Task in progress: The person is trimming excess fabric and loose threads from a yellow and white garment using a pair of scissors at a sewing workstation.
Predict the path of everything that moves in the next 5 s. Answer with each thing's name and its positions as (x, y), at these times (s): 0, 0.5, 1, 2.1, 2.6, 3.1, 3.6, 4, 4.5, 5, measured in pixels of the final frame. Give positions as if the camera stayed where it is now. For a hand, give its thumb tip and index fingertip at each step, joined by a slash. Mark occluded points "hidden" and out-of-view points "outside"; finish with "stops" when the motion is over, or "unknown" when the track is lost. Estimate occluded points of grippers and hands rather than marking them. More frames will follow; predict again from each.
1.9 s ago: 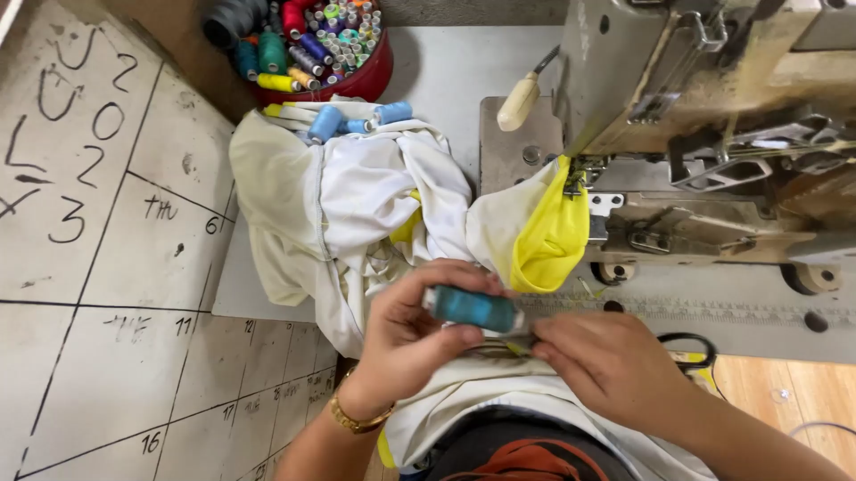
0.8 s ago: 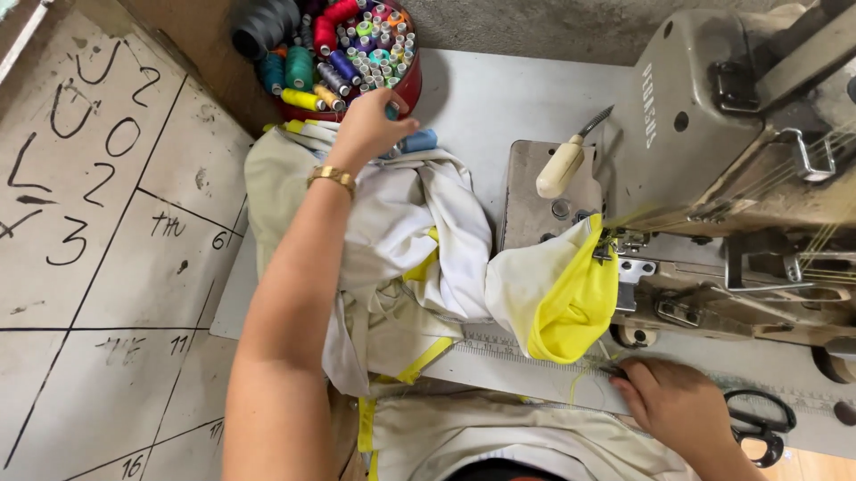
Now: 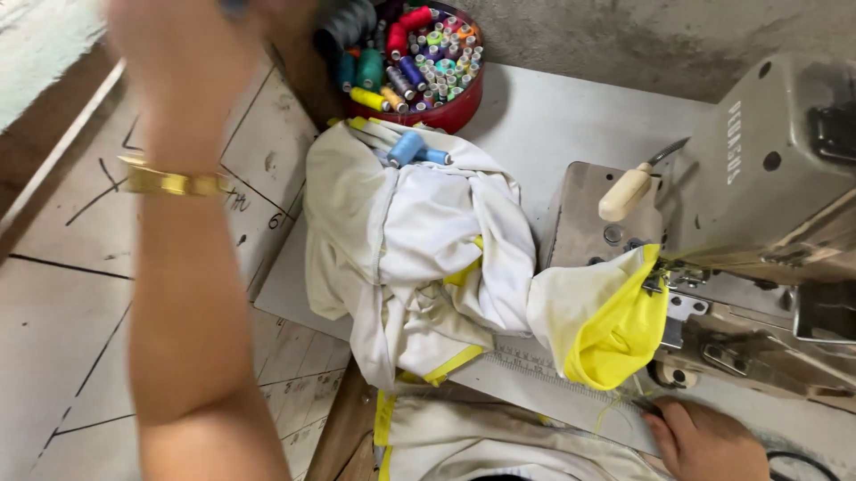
light blue thread spool: (234, 5) hidden hidden outside outside hidden hidden hidden hidden hidden
light blue thread spool: (405, 148) (405, 148) (405, 148) (262, 19) hidden hidden hidden hidden hidden hidden
slim light blue thread spool: (435, 156) (435, 156) (435, 156) (269, 28) hidden hidden hidden hidden hidden hidden
right hand: (650, 416)/(663, 409) (646, 417)/(661, 411) (648, 418)/(665, 413) (650, 416)/(666, 415) (645, 414)/(660, 409) (654, 413)/(662, 398) (826, 470)/(816, 466) outside outside/(586, 477) outside

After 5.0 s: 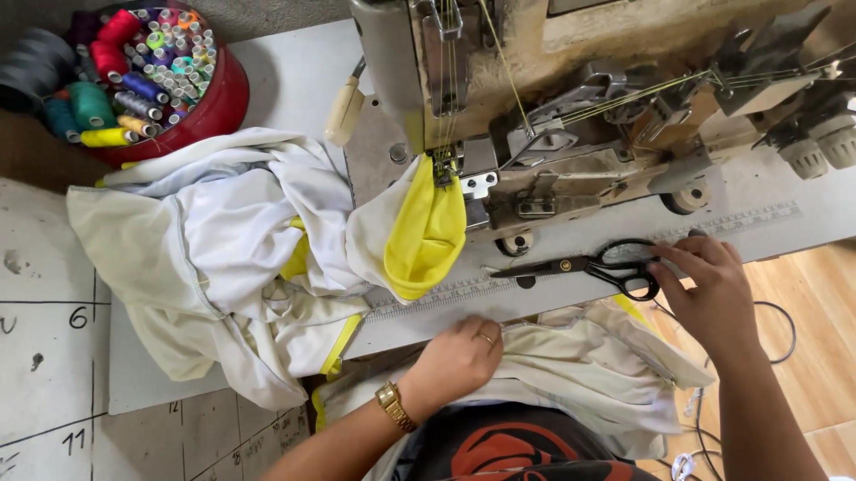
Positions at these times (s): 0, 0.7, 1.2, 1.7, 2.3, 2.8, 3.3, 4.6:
white garment with yellow trim: (261, 257) (261, 257) (261, 257) (261, 257) (261, 257) (261, 257) (261, 257) (270, 241)
left hand: (491, 343)/(491, 344) (564, 274)/(576, 260) (567, 261)/(568, 259) (565, 258)/(565, 253) (570, 263)/(572, 244) (561, 262)/(569, 243) (561, 264)/(569, 249) (396, 243)/(408, 245)
right hand: (654, 265)/(654, 249) (741, 202)/(734, 215) unknown

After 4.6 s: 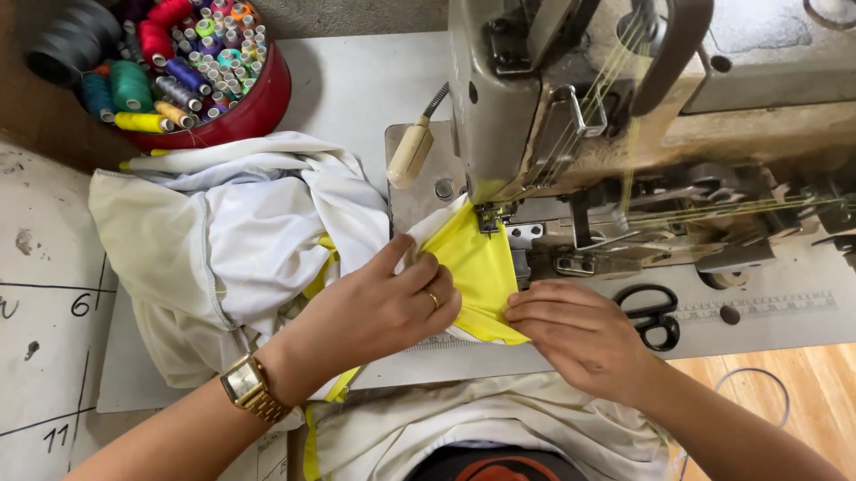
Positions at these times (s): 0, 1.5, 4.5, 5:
white garment with yellow trim: (294, 261) (288, 256) (261, 260) (278, 262)
left hand: (428, 287)/(442, 293) (454, 247)/(467, 243) (421, 159)/(440, 194) (393, 132)/(380, 147)
right hand: (518, 335)/(506, 330) (507, 261)/(499, 262) (717, 289)/(718, 262) unknown

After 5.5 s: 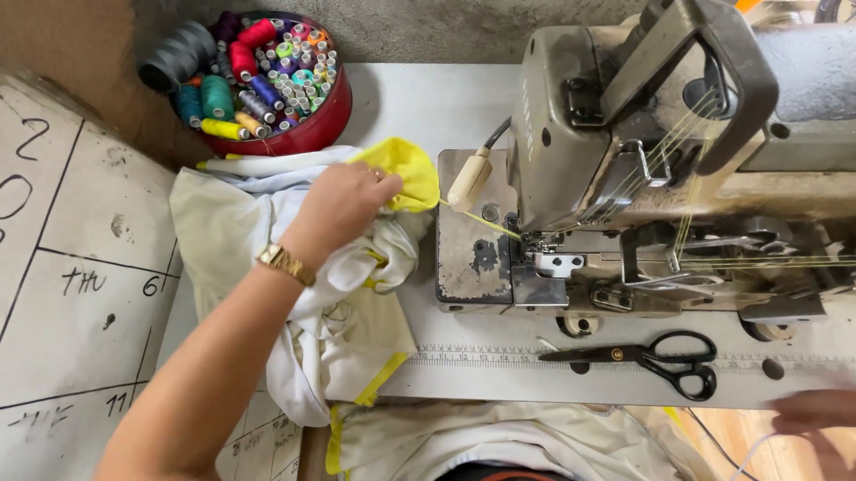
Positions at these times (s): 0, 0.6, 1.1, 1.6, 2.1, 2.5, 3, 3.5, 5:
black tailor's scissors: (633, 353) (647, 362) (543, 376) (534, 387) (542, 374) (537, 364) (549, 360) (549, 360) (603, 360)
left hand: (373, 189)/(378, 198) (418, 301)/(429, 286) (441, 331)/(449, 312) (450, 342)/(455, 314) (446, 347)/(452, 314) (409, 349)/(430, 327) (415, 347)/(433, 331) (427, 348)/(447, 330) (383, 352)/(393, 354)
right hand: (795, 417)/(776, 404) (594, 373)/(570, 355) (509, 354)/(506, 360) (495, 335)/(491, 358) (511, 329)/(502, 350) (498, 352)/(501, 357) (491, 360)/(495, 361) (493, 360)/(497, 362) (533, 370)/(514, 366)

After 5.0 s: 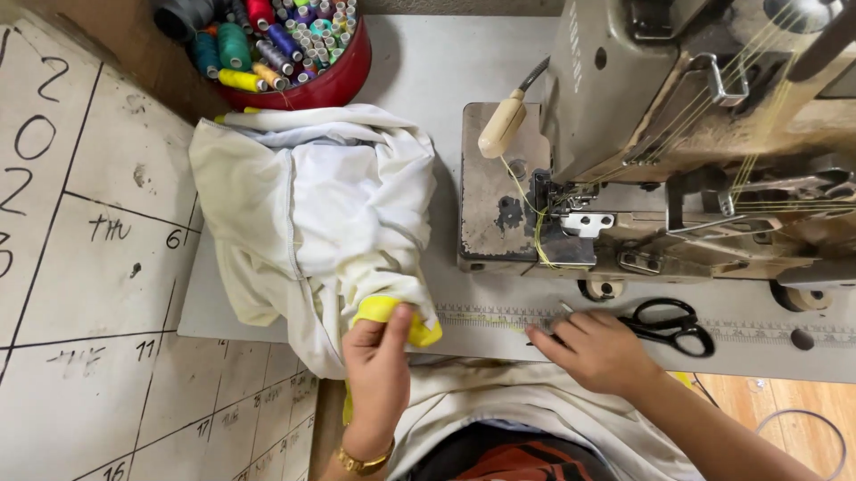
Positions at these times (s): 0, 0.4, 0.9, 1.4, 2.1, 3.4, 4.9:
black tailor's scissors: (626, 327) (617, 327) (620, 361) (631, 353) (625, 352) (623, 358) (606, 348)
left hand: (404, 309)/(413, 312) (467, 323)/(453, 325) (470, 293)/(463, 287) (481, 318)/(434, 329) (485, 328)/(439, 333) (494, 320)/(462, 305) (509, 321)/(472, 317)
right hand: (554, 334)/(534, 329) (664, 334)/(662, 328) (698, 413)/(673, 403) (665, 423)/(719, 421) (678, 414)/(682, 374) (644, 423)/(698, 427) (622, 399)/(670, 422)

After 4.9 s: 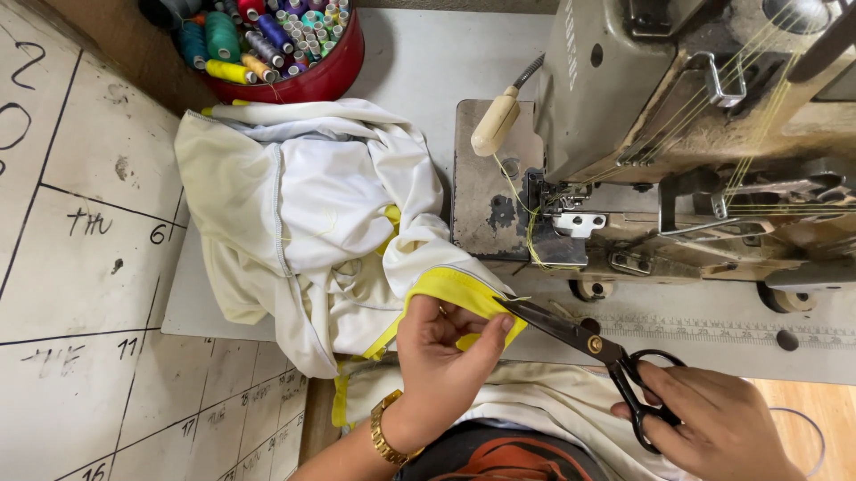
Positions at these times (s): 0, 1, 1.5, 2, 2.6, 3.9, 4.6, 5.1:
black tailor's scissors: (602, 349) (594, 347) (586, 343) (583, 346) (579, 341) (575, 341) stops
left hand: (506, 321)/(468, 317) (494, 313)/(457, 319) (491, 312)/(456, 297) (489, 312)/(465, 307) (501, 319)/(473, 305) (503, 319)/(476, 315) (479, 304)/(463, 307) (493, 312)/(471, 304)
right hand: (617, 400)/(665, 423) (631, 393)/(631, 379) (619, 392)/(622, 372) (598, 401)/(621, 375) (592, 394)/(645, 416) (600, 391)/(612, 369) (588, 398)/(610, 375) (589, 398)/(605, 371)

